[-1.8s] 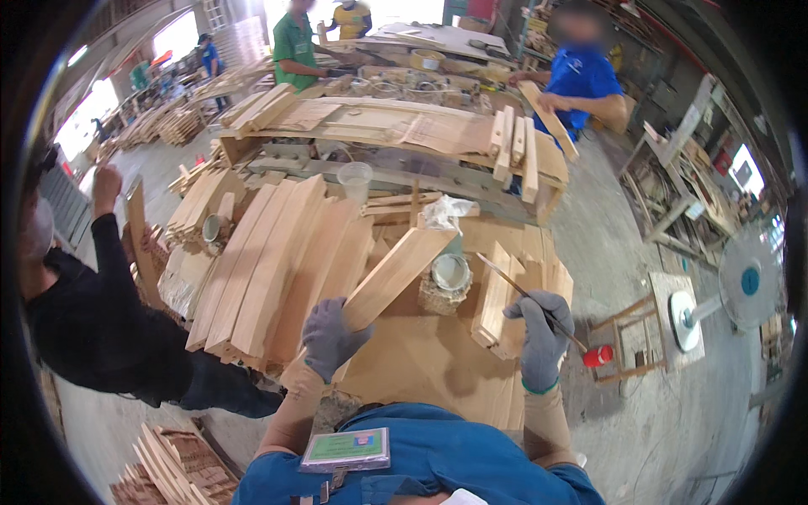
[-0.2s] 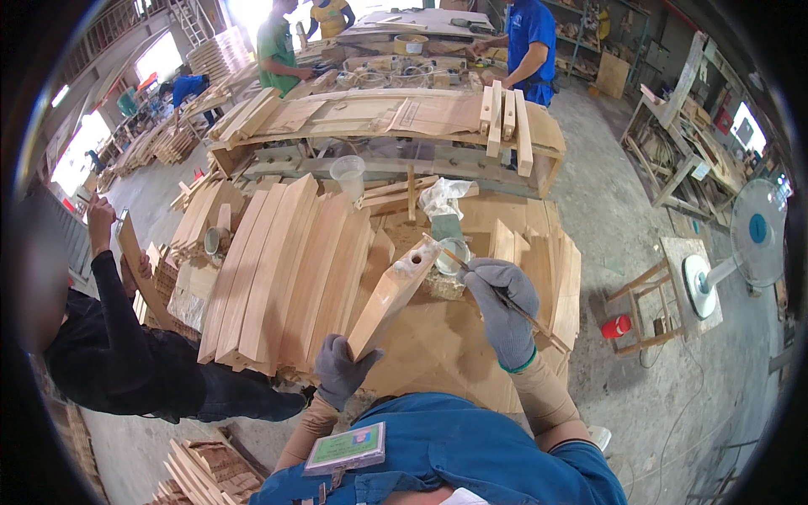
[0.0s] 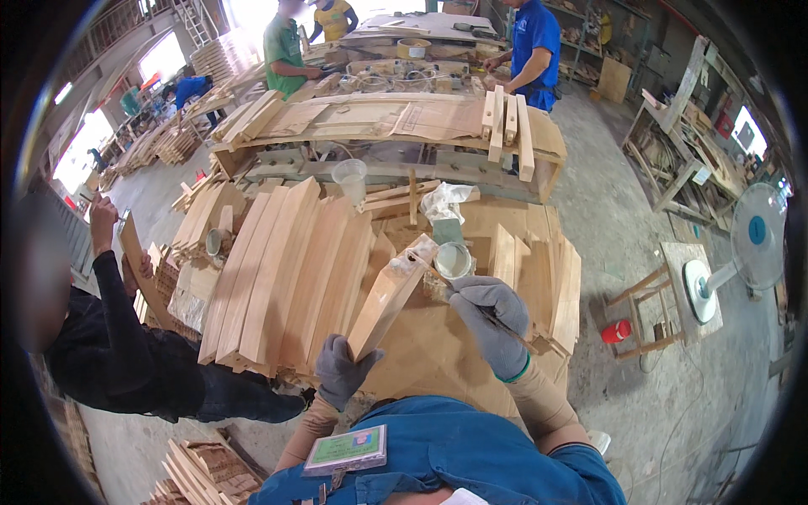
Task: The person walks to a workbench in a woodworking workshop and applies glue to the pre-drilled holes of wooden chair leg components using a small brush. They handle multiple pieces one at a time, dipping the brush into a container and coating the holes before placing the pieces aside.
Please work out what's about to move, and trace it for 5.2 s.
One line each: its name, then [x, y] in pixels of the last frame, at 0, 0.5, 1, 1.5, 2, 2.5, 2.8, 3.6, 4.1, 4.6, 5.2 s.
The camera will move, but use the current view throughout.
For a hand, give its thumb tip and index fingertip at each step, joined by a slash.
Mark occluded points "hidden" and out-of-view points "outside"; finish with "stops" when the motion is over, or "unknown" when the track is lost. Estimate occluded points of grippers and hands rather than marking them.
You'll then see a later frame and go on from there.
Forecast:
small thin glue brush: [490, 316] [507, 301] [507, 300] [507, 305] [507, 339] [460, 419] [396, 465] outside outside hidden hidden
single wooden chair leg piece: [385, 298] [368, 285] [365, 286] [376, 306] [337, 374] outside outside outside outside hidden hidden
left hand: [381, 354]/[349, 352] [375, 344]/[345, 344] [368, 340]/[344, 339] [370, 352]/[350, 342] [350, 413]/[324, 403] outside outside outside outside unknown
right hand: [462, 298]/[471, 297] [488, 291]/[495, 290] [499, 297]/[505, 296] [506, 307]/[505, 296] [500, 339]/[491, 326] [448, 425]/[437, 415] [383, 471]/[373, 464] outside outside unknown

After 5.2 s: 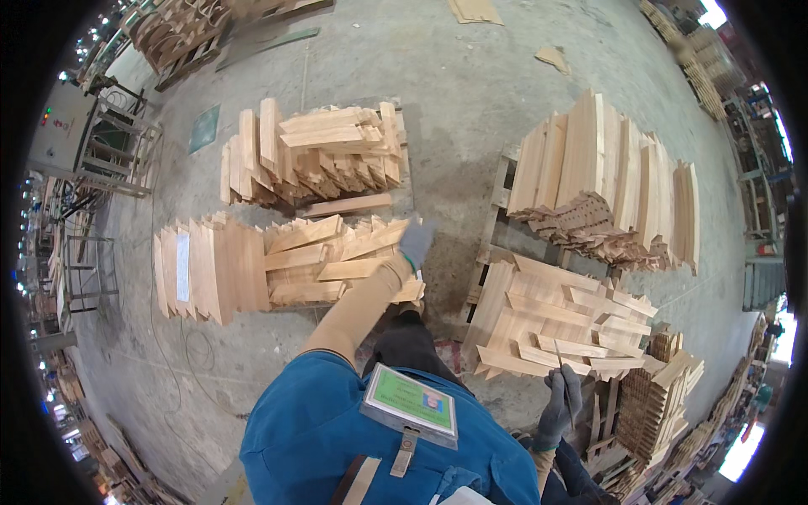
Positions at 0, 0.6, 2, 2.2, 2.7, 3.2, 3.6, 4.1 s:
small thin glue brush: [564, 383] [559, 467] hidden hidden hidden hidden outside outside
left hand: [433, 232]/[432, 222] [500, 356]/[503, 360] [590, 504]/[582, 498] outside outside outside outside outside
right hand: [560, 379]/[563, 368] [564, 456]/[566, 451] unknown

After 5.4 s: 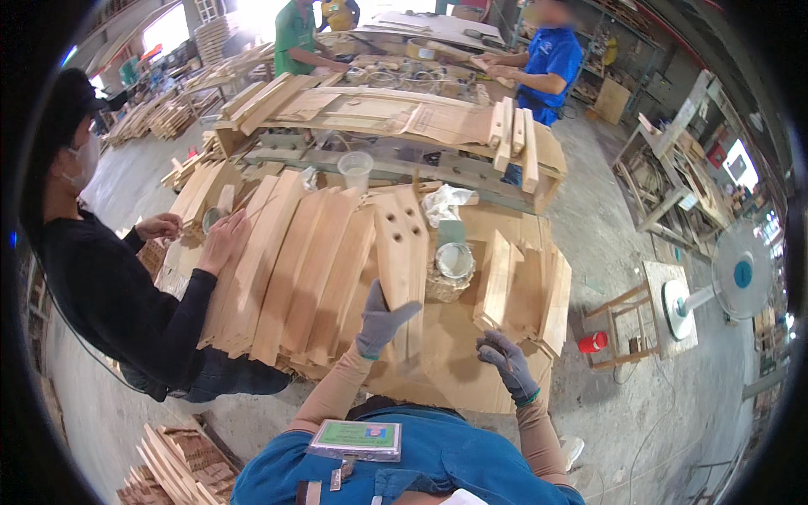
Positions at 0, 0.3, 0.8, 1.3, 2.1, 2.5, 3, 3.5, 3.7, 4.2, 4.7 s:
small thin glue brush: [502, 352] [530, 328] [486, 270] [480, 271] [503, 275] [499, 278] [500, 293] [493, 301] [500, 266] [494, 230] [493, 217]
pair of long drilled wooden legs: [401, 271] [422, 287] [362, 332] [377, 319] [411, 313] [410, 318] [409, 320] [408, 322] [406, 320] [402, 327] [406, 328]
left hand: [414, 302]/[399, 278] [415, 339]/[406, 300] [359, 371]/[356, 332] [375, 353]/[372, 322] [400, 347]/[403, 314] [401, 353]/[402, 318] [398, 358]/[401, 321] [394, 363]/[397, 318] [397, 360]/[400, 318] [402, 361]/[403, 323] [401, 363]/[404, 324]
right hand: [486, 349]/[486, 332] [536, 318]/[522, 315] [477, 267]/[478, 268] [485, 271]/[485, 270] [514, 268]/[506, 273] [504, 278]/[506, 279] [493, 294]/[505, 292] [486, 304]/[498, 302] [506, 261]/[511, 266] [469, 235]/[479, 244] [468, 231]/[483, 237]

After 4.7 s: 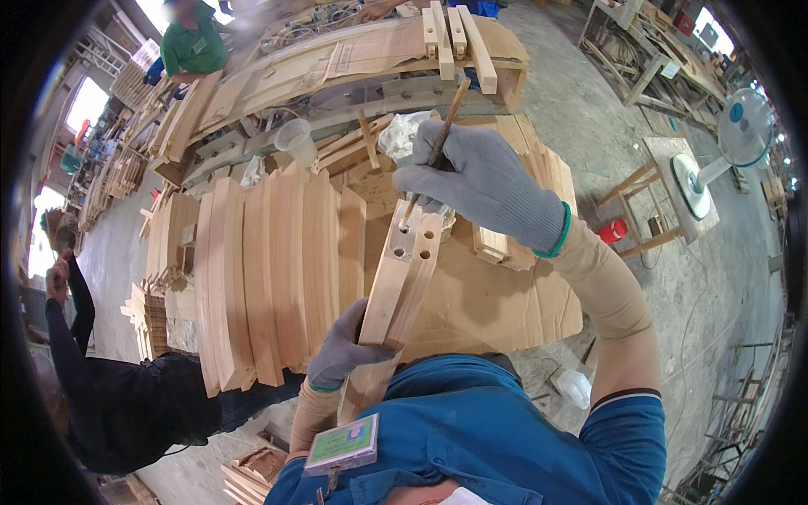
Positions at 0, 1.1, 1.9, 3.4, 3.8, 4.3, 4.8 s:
small thin glue brush: [436, 149] [486, 245] [495, 238] [474, 205] [482, 193] [479, 206] [476, 222]
pair of long drilled wooden legs: [390, 308] [386, 306] [389, 305] [345, 297] [359, 285] [365, 288] [364, 292]
left hand: [395, 353]/[388, 302] [379, 366]/[380, 303] [382, 370]/[384, 308] [356, 342]/[342, 297] [368, 338]/[352, 288] [375, 345]/[359, 291] [374, 349]/[358, 294]
right hand: [406, 181]/[431, 181] [469, 247]/[489, 246] [475, 241]/[492, 244] [473, 201]/[471, 201] [488, 185]/[484, 188] [479, 198]/[479, 202] [467, 231]/[484, 226]

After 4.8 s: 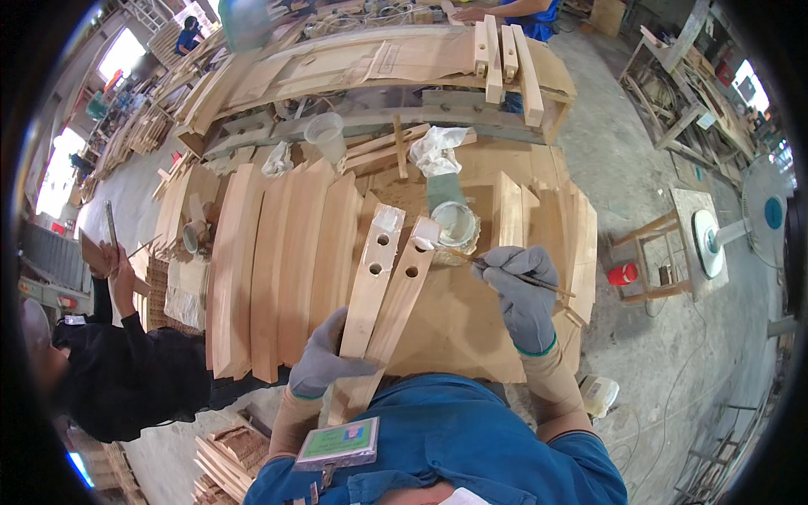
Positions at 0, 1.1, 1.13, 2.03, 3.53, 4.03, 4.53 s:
small thin glue brush: [501, 269] [477, 184] [482, 184] [533, 239] [550, 287] [434, 325] [418, 316]
pair of long drilled wooden legs: [375, 312] [387, 325] [388, 324] [369, 322] [374, 348] [386, 294] [399, 271]
left hand: [375, 371]/[368, 312] [385, 375]/[376, 318] [385, 374]/[376, 318] [371, 378]/[365, 317] [373, 403]/[368, 337] [398, 343]/[383, 286] [411, 331]/[402, 296]
right hand: [490, 275]/[508, 274] [438, 219]/[465, 224] [444, 209]/[470, 216] [509, 228]/[528, 241] [521, 283]/[537, 294] [397, 344]/[396, 268] [392, 315]/[391, 266]

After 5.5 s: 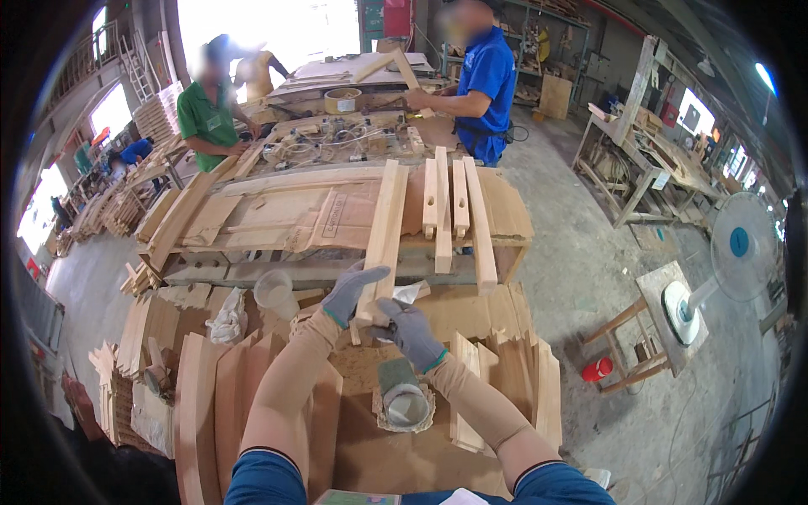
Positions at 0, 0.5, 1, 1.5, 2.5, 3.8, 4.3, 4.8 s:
small thin glue brush: [394, 333] [427, 309] [577, 422] [538, 455] outside [455, 412] stops
pair of long drilled wooden legs: [383, 242] [407, 228] [393, 231] stops
pair of short drilled wooden rails: [545, 391] [545, 391] [545, 391] [536, 383] [353, 484] [330, 490] [347, 493] [339, 493]
left hand: [386, 267]/[388, 264] [372, 240]/[390, 253] [349, 469]/[359, 473] [444, 485]/[451, 474] [348, 485]/[361, 467] outside/[329, 486] outside/[342, 481] outside/[338, 484]
right hand: [386, 300]/[379, 300] [426, 285]/[418, 289] [538, 426]/[574, 406] [526, 423]/[547, 400] outside/[392, 492] [461, 406]/[460, 405] [468, 406]/[468, 407] [460, 411]/[460, 407]

